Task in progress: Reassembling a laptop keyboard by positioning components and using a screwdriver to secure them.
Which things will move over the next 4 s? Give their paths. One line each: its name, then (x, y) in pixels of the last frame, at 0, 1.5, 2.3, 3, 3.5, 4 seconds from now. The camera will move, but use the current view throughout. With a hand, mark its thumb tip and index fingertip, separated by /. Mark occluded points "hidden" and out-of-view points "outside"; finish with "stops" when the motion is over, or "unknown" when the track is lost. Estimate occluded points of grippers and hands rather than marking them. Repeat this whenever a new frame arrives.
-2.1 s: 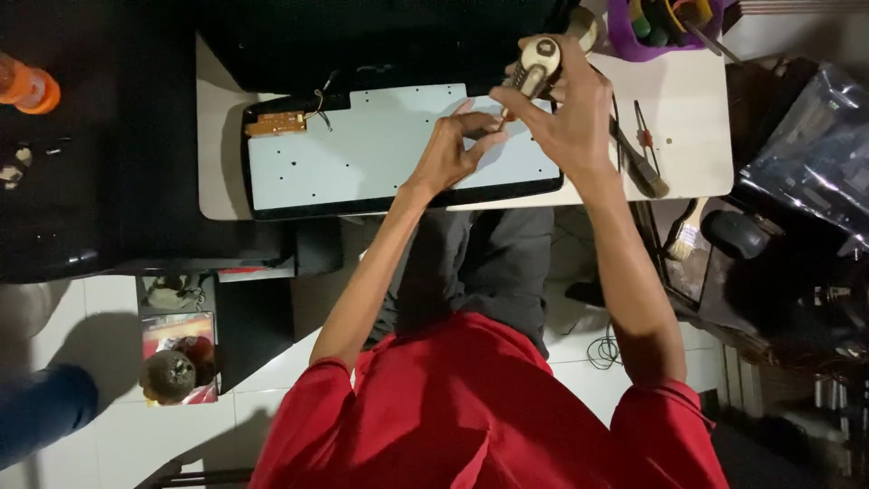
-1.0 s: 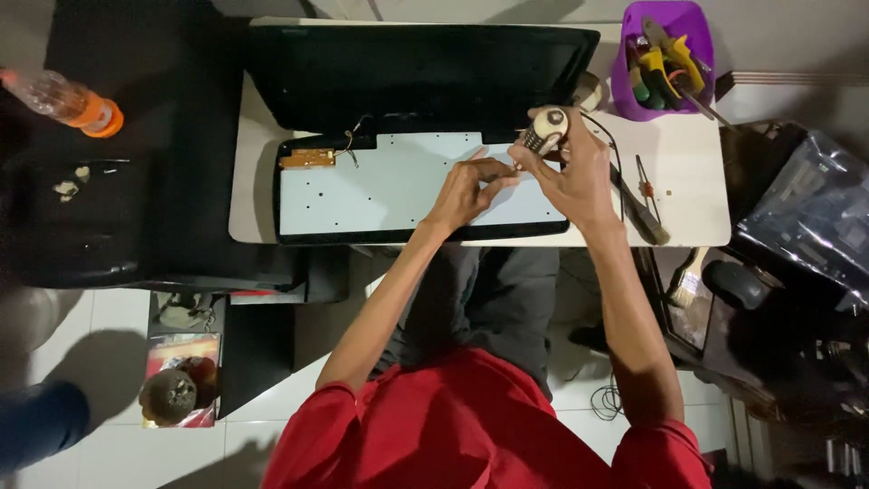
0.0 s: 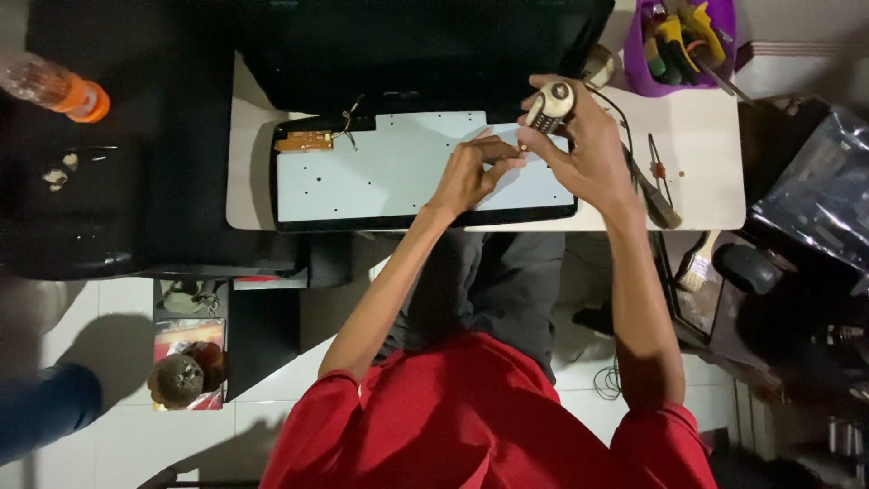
screwdriver with flag-pattern handle: (546, 111) (536, 105) (537, 111) (603, 92) (640, 16) (602, 2)
left hand: (518, 165)/(521, 158) (519, 163)/(507, 166) (516, 164)/(511, 162) (497, 172)/(508, 144) (512, 201)/(527, 193) (431, 122)/(441, 100)
right hand: (519, 133)/(532, 81) (517, 133)/(535, 103) (511, 138)/(533, 103) (566, 124)/(579, 94) (611, 30)/(620, 48) (592, 18)/(598, 9)

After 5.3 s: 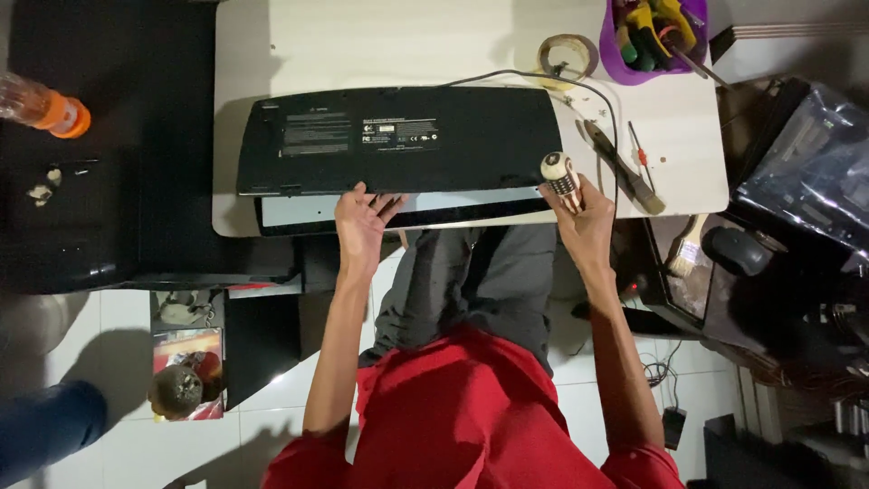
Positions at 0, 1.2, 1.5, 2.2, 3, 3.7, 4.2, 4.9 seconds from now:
screwdriver with flag-pattern handle: (563, 182) (580, 15) (582, 19) (556, 15) (580, 27) (716, 227) (710, 238) (686, 226)
black keyboard back cover: (401, 140) (398, 67) (400, 66) (396, 65) (397, 58) (389, 55) stops
left hand: (358, 188)/(375, 178) (348, 50)/(373, 60) (326, 58)/(348, 68) (452, 225)/(445, 191) (508, 177)/(502, 159) (584, 119)/(572, 122) (581, 125)/(580, 120) (523, 188)/(512, 188)
right hand: (545, 189)/(553, 176) (559, 23)/(579, 28) (561, 25)/(576, 30) (543, 33)/(550, 19) (562, 44)/outside (680, 209)/(667, 206) (673, 228)/(676, 223) (707, 224)/(691, 204)

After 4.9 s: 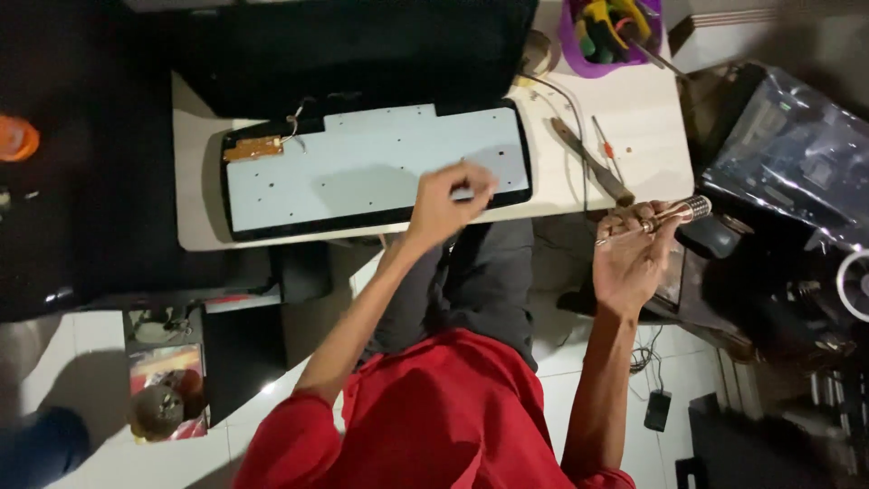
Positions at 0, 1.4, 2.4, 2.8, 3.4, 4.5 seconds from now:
screwdriver with flag-pattern handle: (660, 221) (487, 105) (461, 94) (456, 84) (399, 63) (391, 75)
left hand: (494, 191)/(484, 191) (355, 141)/(366, 165) (383, 139)/(382, 125) (390, 144)/(389, 131) (390, 148)/(393, 129) (384, 152)/(391, 132)
right hand: (680, 219)/(664, 199) (446, 126)/(450, 109) (418, 116)/(424, 97) (412, 117)/(420, 96) (390, 115)/(390, 96) (387, 122)/(384, 101)

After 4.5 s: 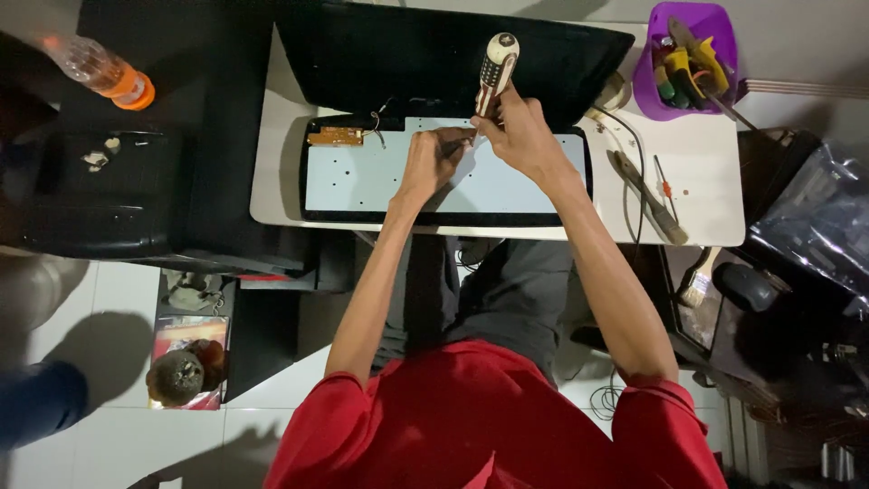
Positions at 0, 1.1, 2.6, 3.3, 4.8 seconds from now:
left hand: (460, 152)/(471, 133) (474, 144)/(471, 140) stops

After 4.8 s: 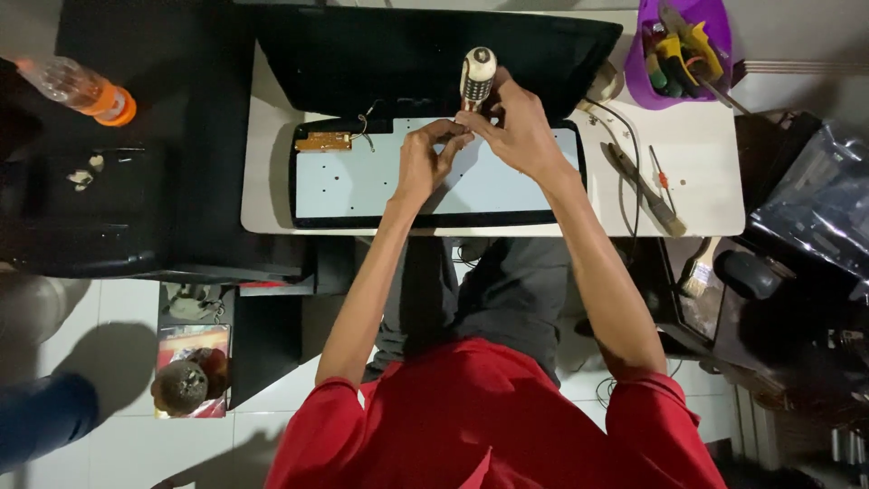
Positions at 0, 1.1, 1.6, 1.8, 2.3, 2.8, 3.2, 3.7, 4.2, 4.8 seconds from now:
screwdriver with flag-pattern handle: (475, 82) (479, 78) (571, 98) (681, 148) (727, 212) (695, 208) (683, 207) (668, 213) stops
black keyboard back cover: (434, 62) (434, 62) (434, 62) (434, 62) (417, 52) (420, 64) (418, 60) (411, 47) stops
left hand: (464, 140)/(463, 134) (461, 141)/(466, 133) (488, 136)/(487, 127) (509, 85)/(516, 67) (410, 57)/outside (401, 68)/(380, 12) (405, 65)/(385, 11) (543, 104)/(547, 100) (593, 117)/(574, 112) (585, 110)/(579, 111)
right hand: (460, 119)/(472, 89) (459, 121)/(472, 106) (528, 125)/(542, 111) (619, 157)/(636, 141) (668, 218)/(685, 202) (648, 214)/(661, 200) (636, 214)/(646, 201) (626, 225)/(635, 210) (626, 225)/(631, 210) (623, 226)/(627, 209)

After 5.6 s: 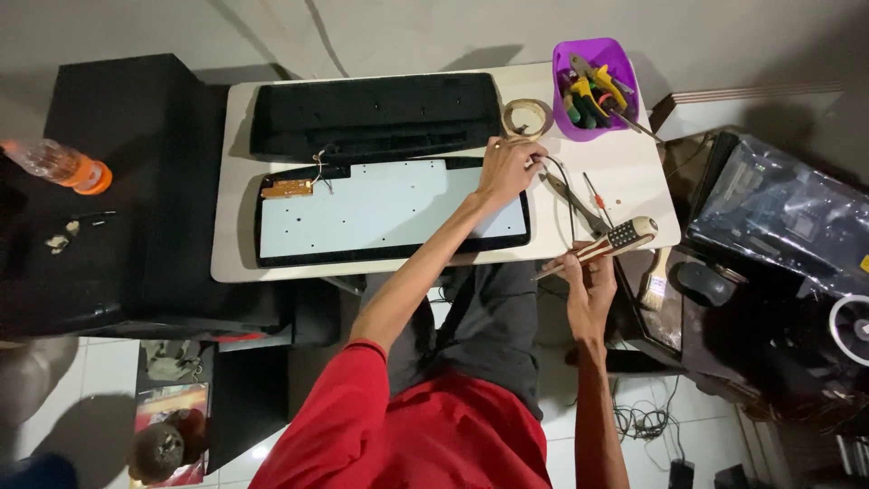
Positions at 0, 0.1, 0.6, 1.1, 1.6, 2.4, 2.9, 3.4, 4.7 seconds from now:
screwdriver with flag-pattern handle: (606, 243) (605, 243) (602, 243) (511, 196) (444, 200) (452, 170) (411, 156) (402, 156) (402, 164)
tiny screw: hidden hidden hidden (403, 221) (381, 231) (405, 224) hidden hidden hidden
left hand: (542, 165)/(545, 159) (544, 169)/(546, 160) (533, 216)/(521, 219) (402, 230)/(401, 218) (377, 234)/(375, 227) (400, 228)/(401, 214) (400, 222)/(405, 210) (399, 220)/(406, 211) (399, 216)/(400, 216)
right hand: (573, 256)/(573, 245) (572, 255)/(573, 243) (569, 250)/(568, 239) (481, 210)/(479, 195) (413, 211)/(414, 198) (423, 195)/(421, 183) (397, 190)/(400, 176) (390, 189)/(396, 178) (382, 194)/(396, 179)

